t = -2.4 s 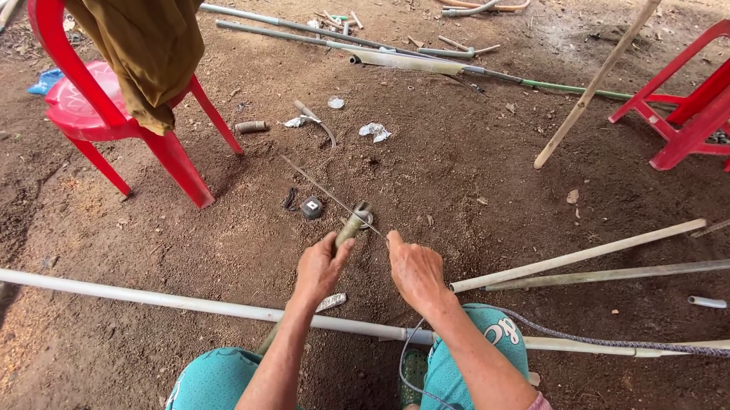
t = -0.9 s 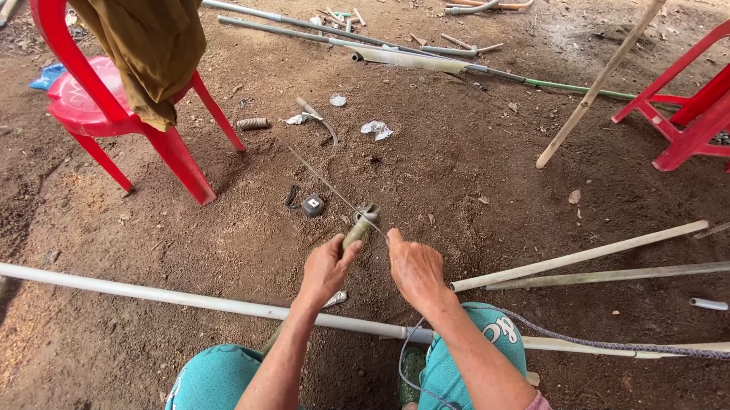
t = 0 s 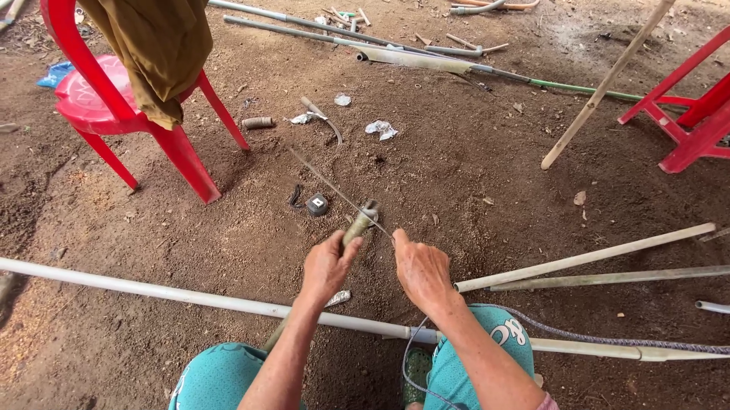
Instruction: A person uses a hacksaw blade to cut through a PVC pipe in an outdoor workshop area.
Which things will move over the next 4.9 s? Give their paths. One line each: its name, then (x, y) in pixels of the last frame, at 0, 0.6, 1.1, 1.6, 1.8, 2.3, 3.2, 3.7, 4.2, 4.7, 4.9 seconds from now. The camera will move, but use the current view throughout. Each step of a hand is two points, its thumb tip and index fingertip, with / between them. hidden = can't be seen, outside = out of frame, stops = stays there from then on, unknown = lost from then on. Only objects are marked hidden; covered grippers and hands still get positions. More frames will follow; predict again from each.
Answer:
left hand: (360, 242)/(352, 260) (361, 240)/(349, 256) (355, 234)/(344, 252) (354, 237)/(341, 252) (359, 240)/(346, 255) (356, 236)/(347, 257) (358, 236)/(353, 255) (348, 231)/(344, 250) (362, 237)/(355, 258) (359, 237)/(351, 254) (365, 239)/(358, 254)

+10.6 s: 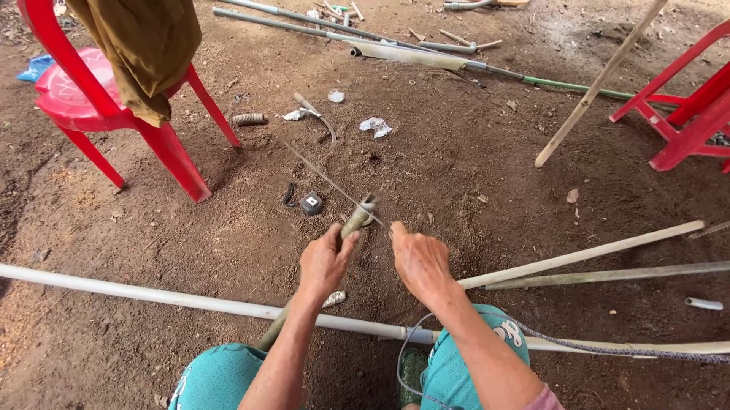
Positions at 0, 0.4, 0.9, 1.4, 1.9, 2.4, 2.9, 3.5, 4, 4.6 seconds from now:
left hand: (355, 234)/(350, 249) (352, 234)/(345, 250) (366, 240)/(360, 255) (359, 237)/(351, 252) (369, 241)/(361, 257) (361, 239)/(349, 252) (367, 239)/(357, 256) (363, 237)/(356, 255) (360, 236)/(349, 253) (365, 238)/(355, 256)

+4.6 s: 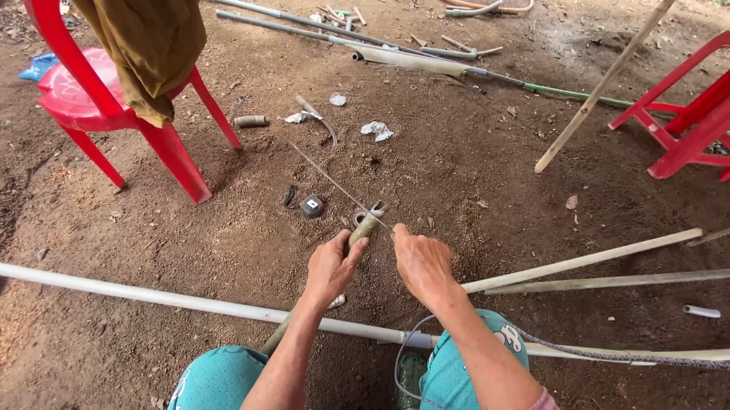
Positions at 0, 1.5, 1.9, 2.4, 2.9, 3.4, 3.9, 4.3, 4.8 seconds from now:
hacksaw blade: (341, 188) (358, 187) (348, 192) stops
left hand: (366, 242)/(355, 259) (364, 244)/(350, 254) (359, 240)/(346, 254) (354, 238)/(343, 251) stops

